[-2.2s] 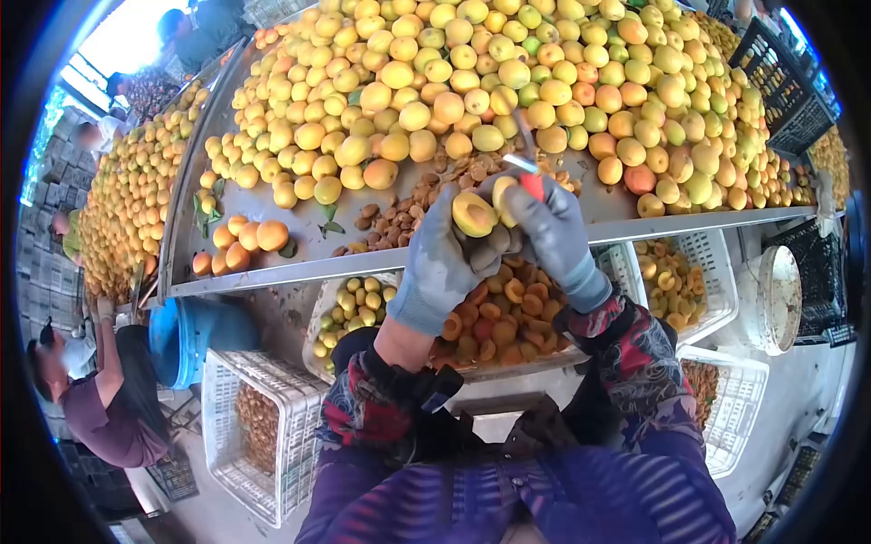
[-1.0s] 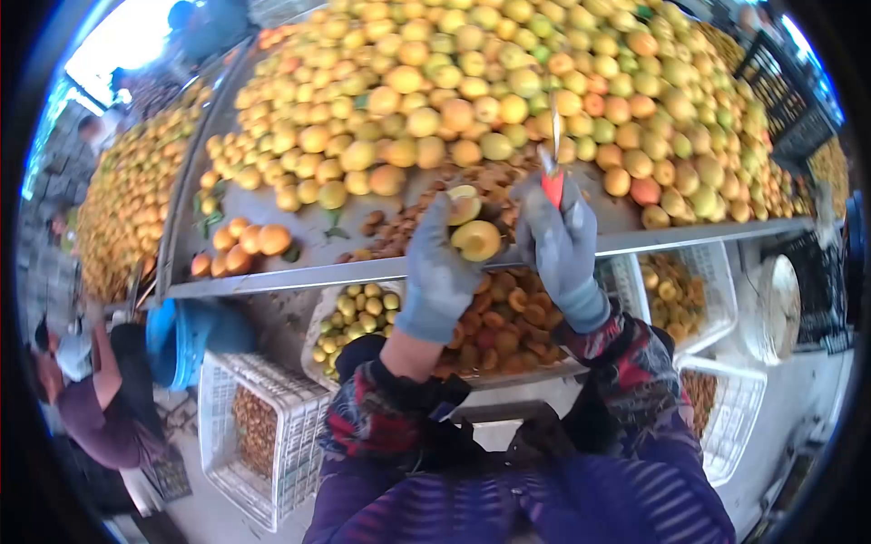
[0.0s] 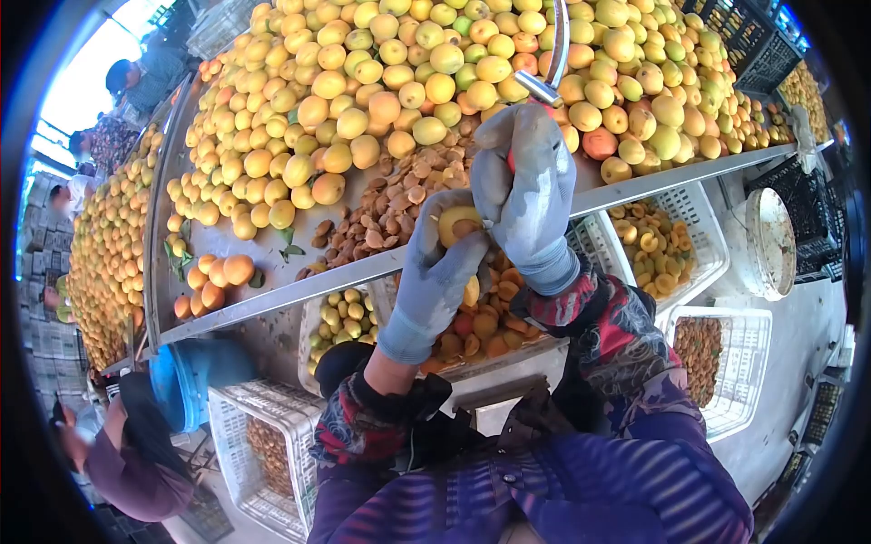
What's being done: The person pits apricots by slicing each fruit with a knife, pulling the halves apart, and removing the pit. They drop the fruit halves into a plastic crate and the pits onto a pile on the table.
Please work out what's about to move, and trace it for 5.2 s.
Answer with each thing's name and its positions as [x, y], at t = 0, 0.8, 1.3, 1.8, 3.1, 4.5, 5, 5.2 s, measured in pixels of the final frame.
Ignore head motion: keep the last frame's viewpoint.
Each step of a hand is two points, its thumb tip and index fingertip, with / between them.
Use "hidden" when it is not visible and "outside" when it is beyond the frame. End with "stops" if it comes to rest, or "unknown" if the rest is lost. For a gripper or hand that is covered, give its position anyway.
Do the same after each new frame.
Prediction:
red-handled curved knife: [540, 92] [525, 121] [537, 98] [563, 100] [523, 126] [441, 159] [472, 140] [504, 137]
yellow-green apricot: [460, 235] [465, 237] [453, 227] [457, 232] [472, 234] [429, 218] [555, 235] [710, 235]
left hand: [482, 234]/[474, 197] [487, 250]/[476, 218] [453, 216]/[467, 194] [477, 245]/[468, 187] [491, 260]/[471, 179] [448, 224]/[438, 188] [561, 218]/[561, 171] [714, 259]/[709, 207]
right hand: [538, 112]/[494, 139] [543, 119]/[498, 146] [546, 105]/[498, 120] [560, 110]/[498, 140] [538, 114]/[492, 146] [456, 190]/[474, 169] [467, 157]/[467, 158] [488, 155]/[483, 162]

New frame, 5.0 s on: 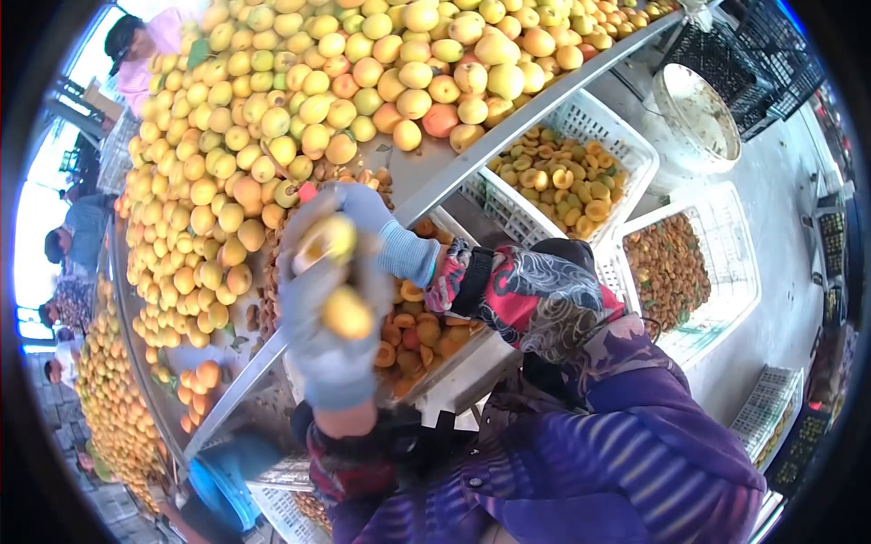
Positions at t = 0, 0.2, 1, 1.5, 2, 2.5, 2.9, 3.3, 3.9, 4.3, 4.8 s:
red-handled curved knife: [305, 193] [321, 179] [304, 194] [266, 236] [264, 290] [269, 291] [273, 293] stops
yellow-green apricot: [338, 269] [541, 166] hidden hidden hidden hidden hidden hidden hidden hidden hidden
yellow apricot: hidden hidden hidden [198, 297] [230, 285] [233, 285] [234, 289] [237, 283] [229, 280] [227, 281] [222, 284]
left hand: [327, 256]/[326, 207] [561, 189]/[524, 136] [226, 320]/[203, 304] [162, 308]/[188, 281] [209, 304]/[215, 255] [218, 307]/[216, 257] [224, 304]/[219, 263] [206, 300]/[222, 262] [204, 299]/[216, 265] stops
right hand: [304, 211]/[311, 209] [314, 204]/[317, 209] [304, 213]/[314, 219] [273, 245]/[285, 265] [270, 294]/[283, 311] [275, 295]/[287, 314] [280, 305]/[291, 314] [280, 307]/[286, 302] [282, 307]/[295, 301] stops

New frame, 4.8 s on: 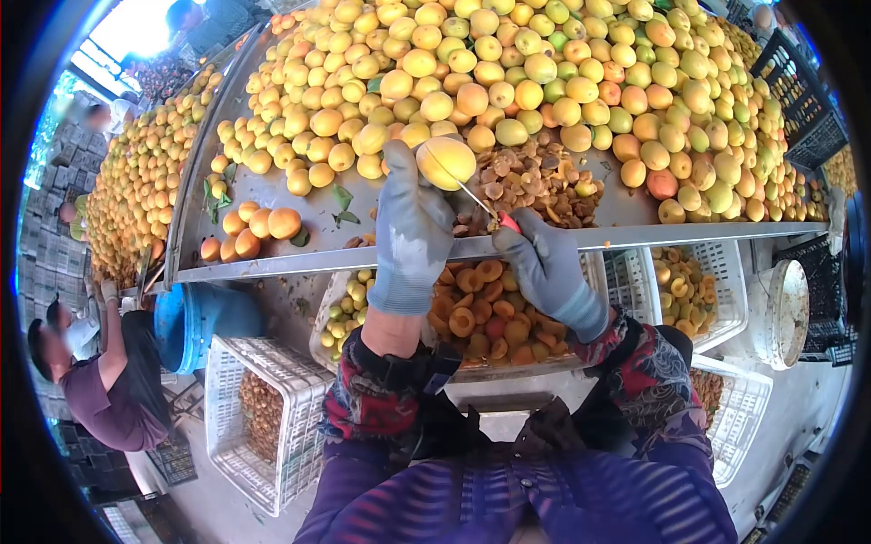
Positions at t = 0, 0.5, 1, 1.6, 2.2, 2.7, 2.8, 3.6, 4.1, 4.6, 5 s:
red-handled curved knife: [499, 218] [505, 220] [543, 186] [533, 186] [539, 171] [516, 225] [539, 193] [569, 164] [617, 144] [681, 143] [672, 142]
yellow apricot: [445, 162] [452, 163] [426, 163] [522, 220] [519, 199] [509, 211] [507, 213] [512, 188] [500, 203] [565, 243] [555, 241]
left hand: [431, 157]/[449, 141] [408, 145]/[450, 143] [412, 150]/[449, 149] [505, 199]/[520, 189] [502, 199]/[513, 173] [484, 196]/[522, 218] [481, 187]/[525, 215] [451, 169]/[504, 161] [455, 169]/[508, 171] [558, 216]/[581, 203] [569, 230]/[563, 184]
right hand: [497, 237]/[503, 236] [499, 237]/[505, 236] [561, 217]/[525, 214] [519, 214]/[522, 204] [523, 208]/[524, 189] [504, 237]/[526, 213] [519, 223]/[535, 204] [549, 193]/[535, 178] [608, 155]/[574, 167] [678, 146]/[623, 148] [657, 146]/[610, 154]

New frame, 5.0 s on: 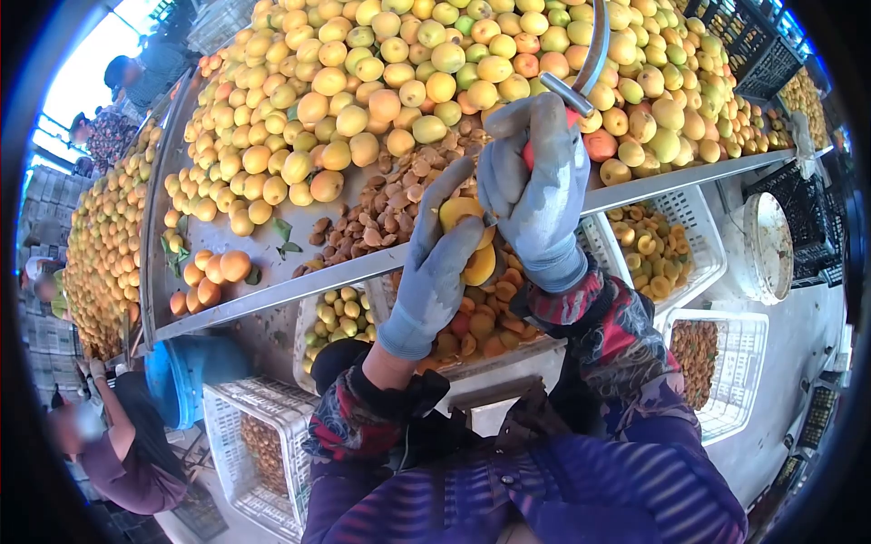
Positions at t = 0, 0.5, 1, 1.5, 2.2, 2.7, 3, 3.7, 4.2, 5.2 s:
red-handled curved knife: [568, 98] [562, 89] [566, 113] [545, 98] [551, 117] [522, 140] [539, 134] [510, 129] [466, 160] [441, 183]
yellow apricot: [468, 234] [465, 231] [467, 247] [464, 239] [428, 221] [631, 238] [749, 271] hidden hidden hidden
orange apricot: [327, 186] [327, 186] [327, 186] [327, 186] [327, 186] [327, 186] [327, 186] [336, 177] [348, 166] [384, 182]
left hand: [477, 220]/[469, 172] [474, 226]/[467, 174] [481, 252]/[473, 189] [490, 250]/[456, 167] [391, 182]/[445, 182] [625, 199]/[636, 176] [740, 281]/[739, 210] [337, 199]/[318, 170] [333, 164]/[345, 127] [402, 193]/[388, 157]
right hand: [550, 107]/[499, 131] [561, 97]/[494, 111] [564, 121]/[488, 135] [562, 110]/[496, 134] [563, 109]/[515, 127] [509, 149]/[486, 162] [534, 129]/[505, 149] [517, 135]/[479, 154] [481, 165]/[455, 194] [431, 198]/[422, 211]

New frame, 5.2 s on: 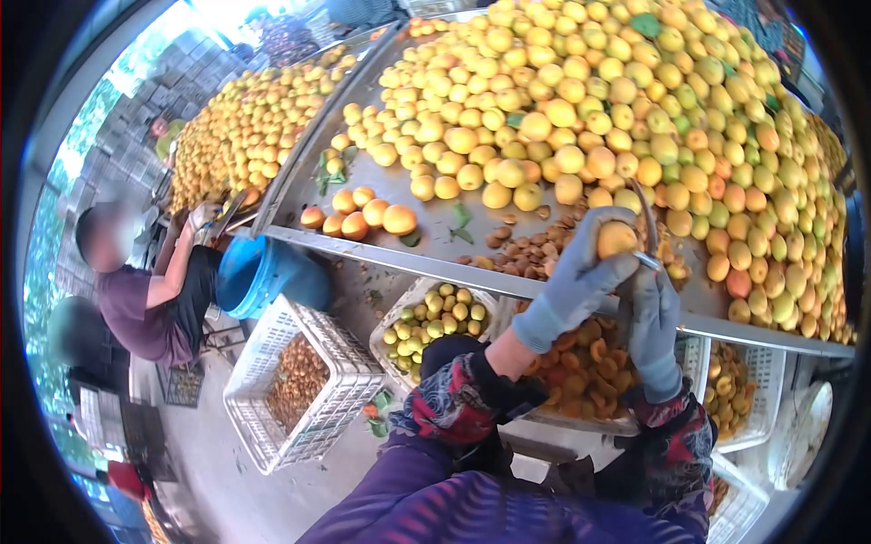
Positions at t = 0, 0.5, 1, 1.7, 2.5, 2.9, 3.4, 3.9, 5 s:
red-handled curved knife: [649, 264] [626, 247] [637, 268] [623, 267] [620, 261] [621, 262] [616, 263] [614, 263] [621, 264]
orange apricot: [616, 241] [604, 230] [612, 228] [609, 228] [610, 217] [606, 214] [600, 207] [596, 212] [606, 220]
left hand: [633, 260]/[629, 224] [617, 239]/[611, 215] [604, 227]/[612, 194] [616, 236]/[611, 200] [608, 212]/[609, 196] [616, 224]/[598, 185] [605, 211]/[589, 180] [573, 188]/[596, 199] [598, 206]/[608, 213]
right hand: [640, 272]/[622, 276] [624, 260]/[634, 257] [637, 285]/[633, 295] [615, 274]/[606, 276] [606, 266]/[610, 266] [607, 270]/[618, 263] [603, 278]/[617, 264] [601, 282]/[618, 264] [626, 281]/[604, 285]

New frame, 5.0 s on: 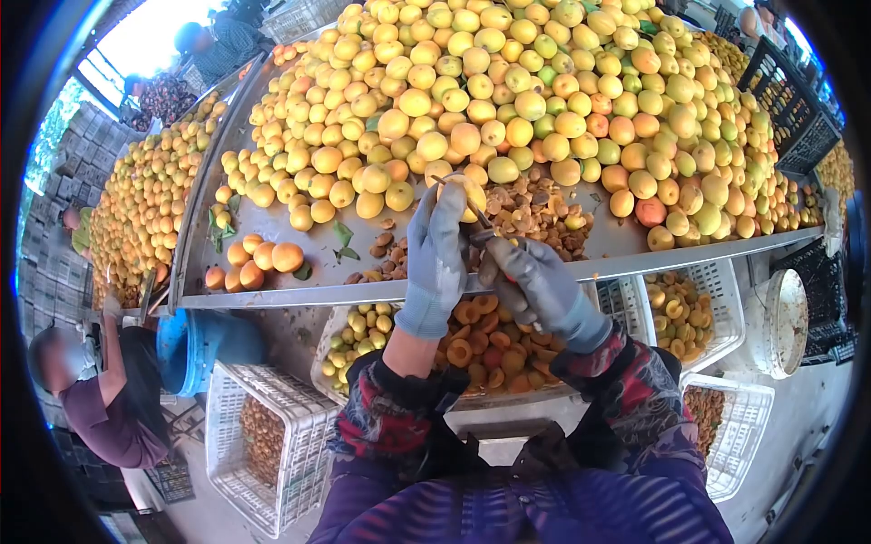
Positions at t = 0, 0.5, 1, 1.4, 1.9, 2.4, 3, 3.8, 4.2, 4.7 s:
red-handled curved knife: [495, 237] [533, 191] [530, 204] [525, 221] [544, 210] [657, 173] [641, 169] [633, 182] stops
orange apricot: [463, 199] [474, 207] [509, 232] [503, 248] [518, 240] [536, 262] [540, 262] [532, 245] [522, 255] hidden
golden yellow apricot: [369, 204] [369, 204] [369, 204] [369, 204] [369, 204] [369, 204] [369, 204] [369, 204] [369, 204] [373, 185]
left hand: [447, 188]/[467, 190] [462, 195]/[473, 187] [499, 223]/[507, 203] [487, 227]/[506, 232] [521, 250]/[511, 215] [550, 279]/[553, 236] [561, 284]/[557, 238] [531, 237]/[541, 221] [507, 219]/[543, 235] [395, 190]/[373, 172]
right hand: [504, 253]/[485, 263] [530, 203]/[507, 213] [510, 230]/[504, 212] [506, 248]/[507, 232] [541, 222]/[519, 235] [648, 172]/[602, 181] [640, 177]/[588, 189] [644, 172]/[603, 182] [642, 175]/[606, 183] [635, 175]/[607, 185]

